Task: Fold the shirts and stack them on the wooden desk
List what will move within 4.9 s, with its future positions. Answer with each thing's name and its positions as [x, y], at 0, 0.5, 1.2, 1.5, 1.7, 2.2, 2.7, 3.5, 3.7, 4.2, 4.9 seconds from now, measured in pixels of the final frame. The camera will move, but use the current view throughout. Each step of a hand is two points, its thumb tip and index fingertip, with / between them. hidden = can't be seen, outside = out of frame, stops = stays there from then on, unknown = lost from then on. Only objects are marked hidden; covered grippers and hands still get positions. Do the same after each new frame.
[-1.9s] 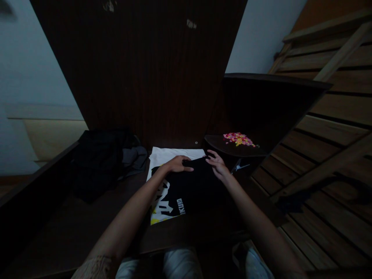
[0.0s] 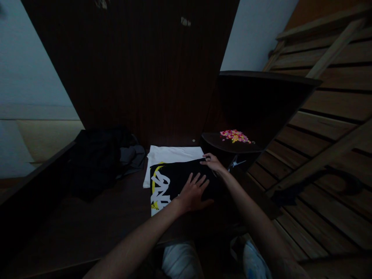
black shirt with yellow and white print: [183, 183] [183, 184] [182, 186] [182, 186] [183, 183] [183, 180] [180, 160] stops
left hand: [214, 202]/[210, 181] [210, 199]/[214, 186] [155, 188]/[153, 182] [157, 188]/[149, 178] [158, 185]/[151, 174] [160, 188]/[160, 167] [158, 161]/[156, 151] [163, 169]/[161, 158] [161, 170]/[161, 158] [160, 170]/[161, 158] [163, 161]/[162, 153]
right hand: [199, 162]/[203, 157] [197, 160]/[201, 154] [200, 176]/[199, 170] [202, 172]/[207, 166] [201, 169]/[205, 165] [205, 173]/[204, 153] [197, 157]/[196, 150] [202, 163]/[202, 152] [202, 161]/[205, 154] [202, 163]/[205, 155] [201, 159]/[204, 158]

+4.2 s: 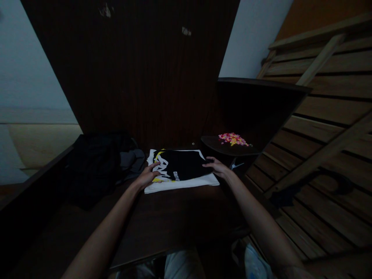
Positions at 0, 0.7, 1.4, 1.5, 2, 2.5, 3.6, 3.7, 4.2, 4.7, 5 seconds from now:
left hand: [161, 174]/[161, 162] [164, 165]/[162, 157] [164, 166]/[161, 154] [163, 168]/[160, 153] [163, 163]/[158, 150] [163, 169]/[158, 156] [178, 164]/[173, 156] [178, 165]/[171, 155] [176, 162]/[170, 154] stops
right hand: [202, 166]/[205, 158] [201, 162]/[204, 161] [196, 163]/[196, 162] [196, 165]/[197, 161] [201, 162]/[201, 156] [202, 167]/[202, 157] [177, 160]/[178, 154] [182, 161]/[184, 155] [185, 161]/[187, 155] [178, 164]/[180, 157] [183, 175]/[180, 166]

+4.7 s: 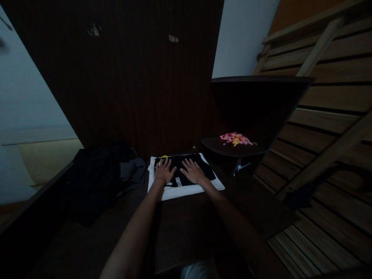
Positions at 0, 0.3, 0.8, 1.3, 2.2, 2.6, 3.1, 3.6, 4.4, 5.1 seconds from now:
left hand: [176, 167]/[170, 160] [176, 168]/[171, 161] [190, 176]/[190, 173] [197, 180]/[200, 170] [199, 183]/[198, 171] [198, 182]/[197, 167] [206, 171]/[207, 172] [176, 160]/[177, 163] [189, 158]/[189, 160] [184, 166]/[178, 158]
right hand: [180, 169]/[182, 162] [186, 181]/[182, 171] [207, 181]/[198, 177] [205, 169]/[202, 166] [208, 175]/[211, 169] [209, 171]/[211, 165] [211, 160]/[209, 161] [200, 165]/[199, 166] [205, 155]/[200, 158] [210, 167]/[212, 164]

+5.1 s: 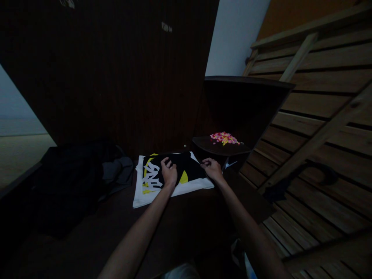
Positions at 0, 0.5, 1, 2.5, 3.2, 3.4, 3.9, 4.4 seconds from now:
black shirt with yellow and white print: [171, 170] [170, 170] [146, 161] stops
black Nike shirt: [72, 184] [72, 184] [72, 184] [72, 184] [106, 179] [119, 186] [142, 179] [143, 181]
left hand: [174, 165]/[168, 157] [200, 186]/[202, 178] [174, 173]/[172, 167] [112, 159]/[102, 143] [146, 184]/[150, 172] [163, 201]/[167, 187] [148, 204]/[153, 186] [124, 170]/[126, 174]
right hand: [201, 166]/[202, 163] [194, 162]/[197, 156] [182, 161]/[182, 157] unknown

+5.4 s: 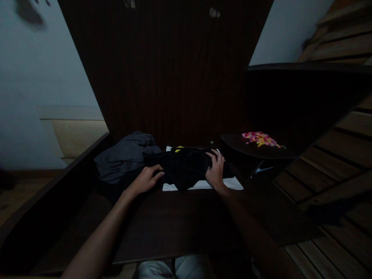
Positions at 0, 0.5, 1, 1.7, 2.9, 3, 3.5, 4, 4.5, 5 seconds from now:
black Nike shirt: [171, 169] [165, 171] [168, 170] [164, 172] [177, 174] [177, 174] [177, 172] [168, 169] [175, 157] [173, 154]
left hand: [165, 173]/[165, 174] [156, 159]/[154, 156] unknown
right hand: [210, 166]/[205, 153] [187, 175]/[182, 166] [213, 156]/[211, 156] [194, 173]/[185, 160] [223, 156]/[221, 161] [222, 156]/[221, 160] [217, 159]/[217, 159] [208, 163]/[205, 161] [230, 130]/[226, 134] [233, 115]/[226, 123]

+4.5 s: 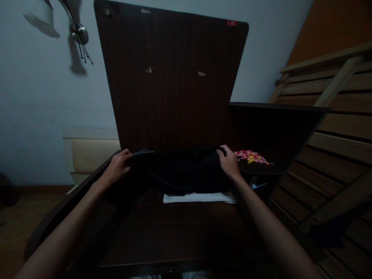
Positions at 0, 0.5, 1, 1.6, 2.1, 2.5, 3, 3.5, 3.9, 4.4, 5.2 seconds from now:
black Nike shirt: [176, 170] [174, 168] [173, 188] [171, 195] stops
right hand: [218, 149]/[216, 152] [218, 138]/[215, 143] unknown

